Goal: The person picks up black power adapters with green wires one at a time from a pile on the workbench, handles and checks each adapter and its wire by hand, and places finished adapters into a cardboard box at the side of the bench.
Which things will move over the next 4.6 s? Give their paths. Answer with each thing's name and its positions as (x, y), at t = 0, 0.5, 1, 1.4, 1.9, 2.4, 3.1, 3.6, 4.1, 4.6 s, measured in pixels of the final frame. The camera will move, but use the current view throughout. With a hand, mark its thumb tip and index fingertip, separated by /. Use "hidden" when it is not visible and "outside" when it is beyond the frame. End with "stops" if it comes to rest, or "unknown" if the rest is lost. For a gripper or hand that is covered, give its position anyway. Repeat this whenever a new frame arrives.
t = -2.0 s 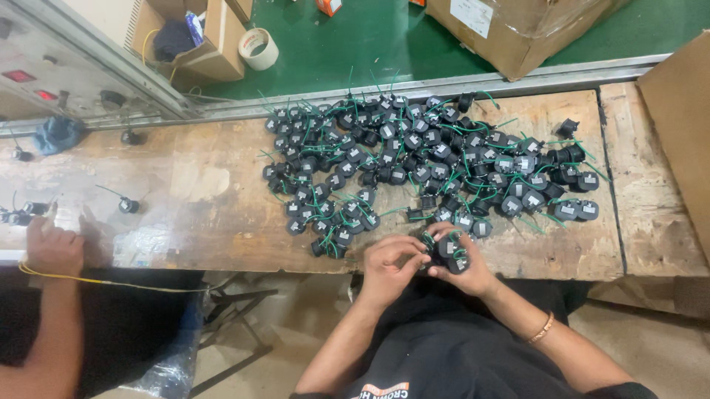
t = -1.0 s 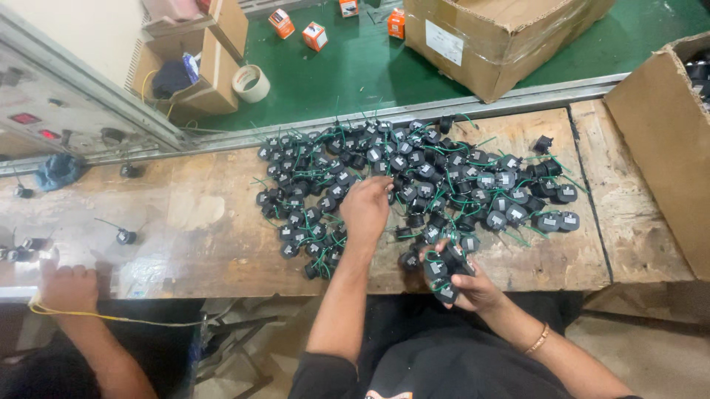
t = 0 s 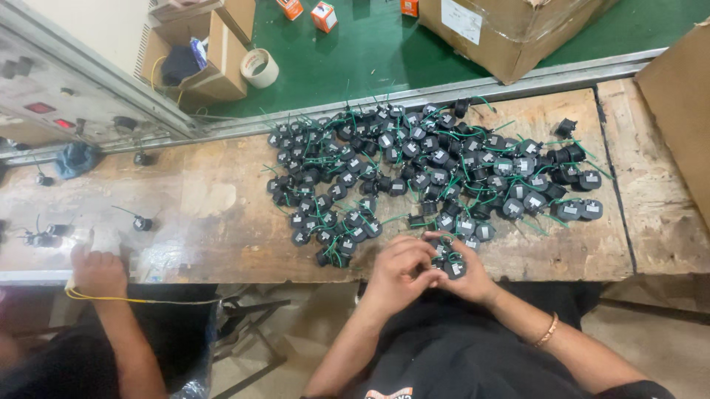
bunch of black adapters with green wires: (447, 260) (446, 255) (442, 253) (449, 256) (447, 254) (449, 253) (445, 254) (446, 253) (508, 252) hidden
left hand: (440, 272)/(426, 264) (413, 204)/(411, 196) (394, 196)/(399, 187) (435, 247)/(441, 247) (433, 273)/(438, 260) (442, 252)/(437, 252) (433, 250)/(432, 249) (423, 256)/(415, 247) (408, 253)/(400, 251) (411, 250)/(404, 250)
right hand: (425, 278)/(425, 233) (447, 278)/(437, 224) (449, 278)/(433, 222) (454, 278)/(434, 219) (435, 273)/(428, 223) (433, 274)/(429, 221) (452, 279)/(426, 221) (466, 269)/(436, 225) (535, 276)/(510, 214) unknown

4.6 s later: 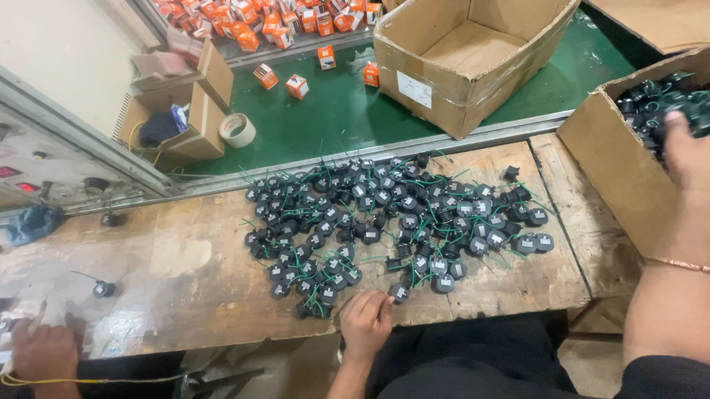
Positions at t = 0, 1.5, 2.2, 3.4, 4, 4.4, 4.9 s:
black adapter with green wire: (398, 293) (390, 310) (426, 314) (421, 319) (424, 322) (453, 345) (461, 346)
black adapter with green wire: hidden hidden hidden hidden (386, 275) (389, 292) (451, 344)
left hand: (391, 296)/(384, 297) (386, 292)/(382, 278) (416, 313)/(418, 307) (398, 264)/(392, 257) (384, 258)/(383, 243) (385, 280)/(384, 274) (446, 338)/(451, 330)

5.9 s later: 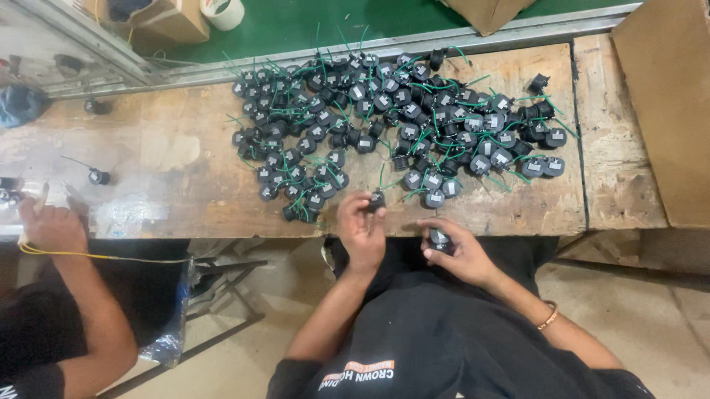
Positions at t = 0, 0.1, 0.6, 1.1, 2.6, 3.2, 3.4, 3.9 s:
black adapter with green wire: (439, 238) (432, 236) (442, 256) (444, 245) (459, 250) (472, 238) (461, 247) (473, 235)
black adapter with green wire: (377, 201) (404, 216) (429, 258) (427, 246) (429, 245) (450, 226) (440, 239) (457, 222)
black adapter with green wire: (433, 198) (433, 198) (433, 198) (433, 198) (433, 198) (433, 198) (433, 198) (392, 183)
left hand: (388, 208)/(374, 203) (410, 227)/(398, 221) (429, 244)/(433, 238) (427, 236)/(412, 231) (419, 241)/(422, 231) (397, 200)/(393, 181) (417, 194)/(421, 183) (386, 185)/(376, 175)
right hand: (425, 254)/(418, 226) (426, 255)/(421, 220) (419, 272)/(418, 247) (418, 263)/(425, 238) (431, 258)/(427, 241) (449, 246)/(443, 217) (439, 255)/(433, 226) (452, 239)/(447, 213)

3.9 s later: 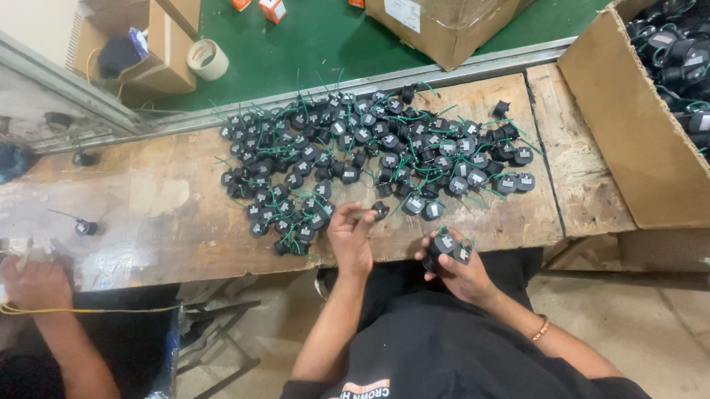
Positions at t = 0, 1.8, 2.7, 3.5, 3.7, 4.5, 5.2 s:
black adapter with green wire: hidden (378, 203) (418, 277) (419, 264) (424, 260) (420, 271) (423, 273)
left hand: (373, 213)/(363, 204) (367, 211)/(360, 205) (414, 262)/(399, 246) (414, 248)/(417, 241) (413, 263)/(409, 257) (297, 235)/(292, 217) (294, 247)/(280, 237)
right hand: (441, 260)/(434, 235) (609, 217)/(656, 202) (412, 290)/(403, 264) (415, 279)/(409, 255) (419, 277)/(418, 261) (414, 280)/(401, 265) (413, 279)/(405, 272)

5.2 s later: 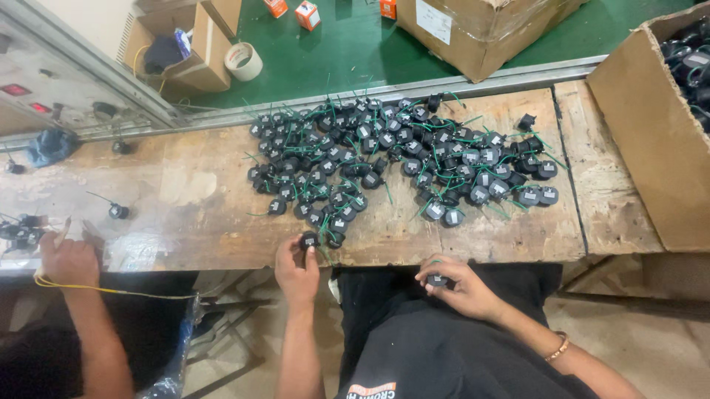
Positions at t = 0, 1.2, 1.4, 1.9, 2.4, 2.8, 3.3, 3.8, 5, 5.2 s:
black adapter with green wire: (439, 283) (444, 286) (441, 279) (449, 279) (450, 279) (453, 279) (451, 268) (450, 282) (463, 269) (471, 263)
black adapter with green wire: (309, 241) (435, 287) (433, 278) hidden hidden hidden hidden hidden hidden hidden
black adapter with green wire: hidden hidden hidden (332, 240) (354, 234) (318, 241) (435, 251) (431, 280) (443, 263) (454, 256)
left hand: (312, 247)/(300, 236) (430, 277)/(438, 271) (427, 284)/(421, 273) (319, 254)/(312, 248) (363, 241)/(354, 228) (323, 246)/(311, 234) (425, 259)/(416, 254) (428, 257)/(426, 246) (332, 248)/(341, 235) (332, 246)/(340, 235)
right hand: (429, 288)/(421, 280) (428, 297)/(425, 276) (423, 296)/(423, 279) (423, 293)/(438, 281) (424, 292)/(440, 281) (427, 292)/(442, 281) (431, 275)/(426, 239) (429, 302)/(425, 278) (440, 279)/(434, 260) (448, 271)/(443, 252)

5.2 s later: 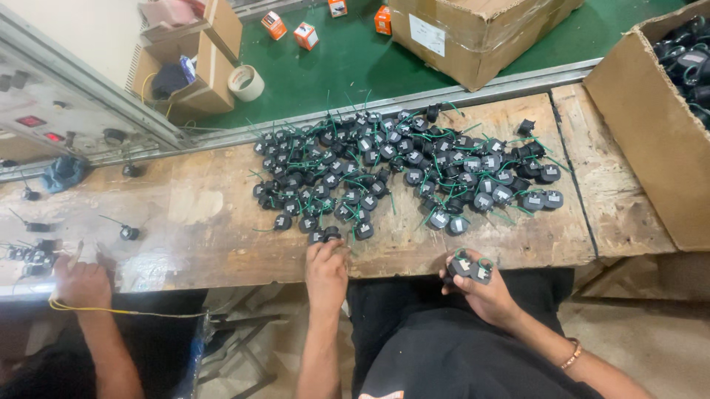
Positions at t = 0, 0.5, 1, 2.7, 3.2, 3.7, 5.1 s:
black adapter with green wire: (480, 272) (482, 268) (466, 274) hidden hidden hidden hidden
black adapter with green wire: (463, 265) (464, 260) (447, 264) hidden hidden hidden hidden
black adapter with green wire: (332, 234) (337, 236) (433, 285) hidden hidden hidden hidden
black adapter with green wire: (363, 231) (363, 231) (363, 231) (363, 231) (349, 233) (448, 281) (452, 293)
left hand: (340, 260)/(347, 248) (343, 258)/(346, 251) (424, 264)/(429, 261) (363, 239)/(356, 220) (345, 233)/(338, 227) (434, 283)/(441, 275) (333, 244)/(326, 235)

